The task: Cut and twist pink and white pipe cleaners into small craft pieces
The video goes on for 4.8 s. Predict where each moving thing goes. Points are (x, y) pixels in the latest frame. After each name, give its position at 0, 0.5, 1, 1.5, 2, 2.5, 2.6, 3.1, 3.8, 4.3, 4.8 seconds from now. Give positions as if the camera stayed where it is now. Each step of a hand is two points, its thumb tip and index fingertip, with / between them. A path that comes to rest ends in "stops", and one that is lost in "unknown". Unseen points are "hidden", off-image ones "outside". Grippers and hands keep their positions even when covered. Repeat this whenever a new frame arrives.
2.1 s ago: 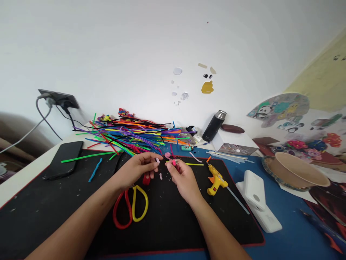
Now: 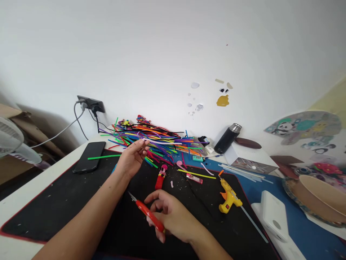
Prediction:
scissors with red and yellow handles: (146, 212) (174, 181) (175, 182) (174, 188) (167, 195) (171, 193) (172, 193) (176, 190) (172, 193) (176, 192) (176, 192)
long pale pink pipe cleaner: (158, 143) (159, 140) (162, 147) (169, 152) (169, 158) (173, 163) (174, 164) (173, 166) (179, 167) (186, 165) (187, 164)
left hand: (145, 141)/(144, 140) (145, 140)/(144, 140) (150, 143)/(148, 144) (155, 146)/(152, 149) (156, 146)/(153, 149) (161, 149)/(157, 154) (161, 149)/(157, 153) (163, 151)/(158, 154) (164, 152)/(159, 156) (171, 158)/(165, 162) (172, 159)/(166, 164)
right hand: (145, 220)/(145, 204) (174, 186)/(166, 177) (178, 184)/(169, 177) (177, 182)/(163, 178) (169, 193)/(158, 185) (165, 187)/(161, 183) (165, 187)/(160, 183) (166, 184)/(165, 177) (164, 184)/(160, 182) (167, 181)/(164, 179) (166, 182)/(164, 180)

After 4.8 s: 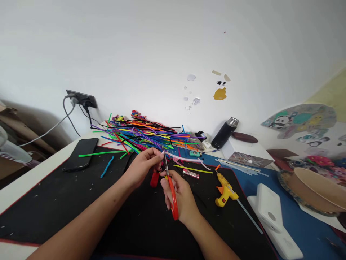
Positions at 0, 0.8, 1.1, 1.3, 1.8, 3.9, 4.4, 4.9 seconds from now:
long pale pink pipe cleaner: (183, 159) (181, 148) (181, 155) (181, 155) (181, 154) (180, 158) (178, 161) (179, 163)

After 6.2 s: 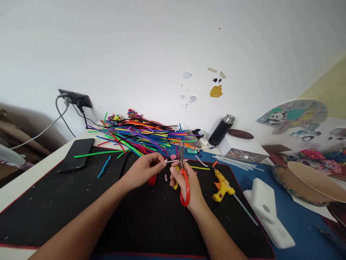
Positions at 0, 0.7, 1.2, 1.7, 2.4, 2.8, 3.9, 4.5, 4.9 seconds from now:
scissors with red and yellow handles: (182, 176) (182, 178) (183, 178) (171, 184) (169, 191) stops
left hand: (169, 162)/(164, 168) (174, 173)/(169, 178) (171, 168)/(168, 173) (161, 149)/(156, 156) (162, 152)/(158, 156) (163, 155)/(160, 157) (163, 156)/(160, 160) stops
right hand: (171, 165)/(172, 166) (171, 168)/(172, 169) (170, 168)/(172, 169) (169, 171)/(157, 180) (171, 170)/(151, 186) (171, 170)/(152, 184) (169, 170)/(158, 186) (165, 175)/(159, 188) (163, 177)/(158, 188)

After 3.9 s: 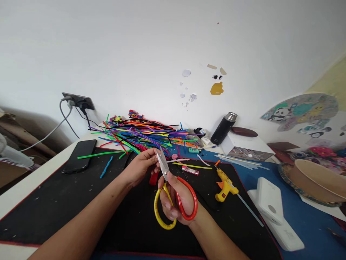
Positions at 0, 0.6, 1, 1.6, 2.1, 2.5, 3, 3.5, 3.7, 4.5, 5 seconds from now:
scissors with red and yellow handles: (171, 191) (171, 192) (170, 193) (170, 191) (171, 190) (172, 191) (170, 194) (178, 185) (182, 180) (138, 192) (134, 198)
small pale pink pipe cleaner piece: hidden hidden hidden hidden hidden hidden hidden (162, 155) (154, 145) (148, 140) (163, 155)
left hand: (163, 156)/(161, 159) (163, 156)/(161, 160) (164, 156)/(161, 160) (163, 155)/(160, 160) (164, 155)/(160, 161) (164, 156)/(160, 161) (164, 157)/(161, 162) (164, 154)/(161, 160) (155, 145)/(152, 152) (149, 141)/(147, 146) (165, 156)/(161, 161)
right hand: (169, 170)/(159, 186) (165, 174)/(159, 188) (163, 177)/(159, 188) (167, 173)/(158, 186) (175, 167)/(157, 185) (170, 171)/(160, 186) (165, 177)/(160, 188) (174, 169)/(169, 179) (177, 163)/(170, 174) (127, 195)/(136, 183) (171, 160)/(168, 166)

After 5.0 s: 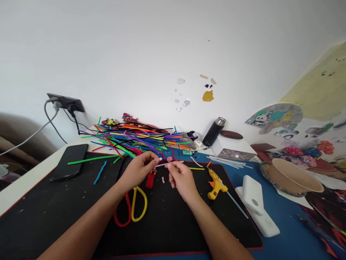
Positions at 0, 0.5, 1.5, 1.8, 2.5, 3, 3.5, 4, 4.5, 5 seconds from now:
small pale pink pipe cleaner piece: (160, 159) (167, 171) (166, 171) (166, 174) (168, 173) (167, 172) (160, 182) (161, 178) (166, 172) (166, 174)
left hand: (162, 159)/(158, 164) (169, 172)/(166, 176) (168, 168)/(164, 173) (168, 169)/(162, 175) (171, 170)/(166, 173) (171, 169)/(165, 172) (167, 165)/(162, 169) (168, 167)/(163, 170) (170, 168)/(164, 174) (169, 170)/(164, 175)
right hand: (167, 163)/(165, 169) (170, 169)/(169, 173) (168, 171)/(168, 176) (168, 171)/(167, 177) (169, 170)/(169, 177) (166, 172)/(167, 176) (159, 181)/(161, 187) (162, 177)/(161, 182) (166, 174)/(165, 178) (165, 175)/(163, 181)

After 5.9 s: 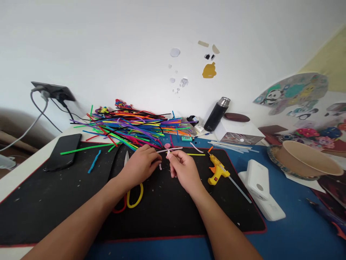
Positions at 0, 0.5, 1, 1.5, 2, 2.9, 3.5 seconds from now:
small pale pink pipe cleaner piece: (160, 167) (160, 160) (161, 152) (162, 157) (162, 158) (163, 156) (159, 157)
left hand: (160, 160)/(161, 162) (161, 167)/(159, 166) (160, 152)/(158, 155) (163, 156)/(160, 159) (165, 157)/(162, 161) (165, 157)/(163, 158) (161, 154)/(158, 158)

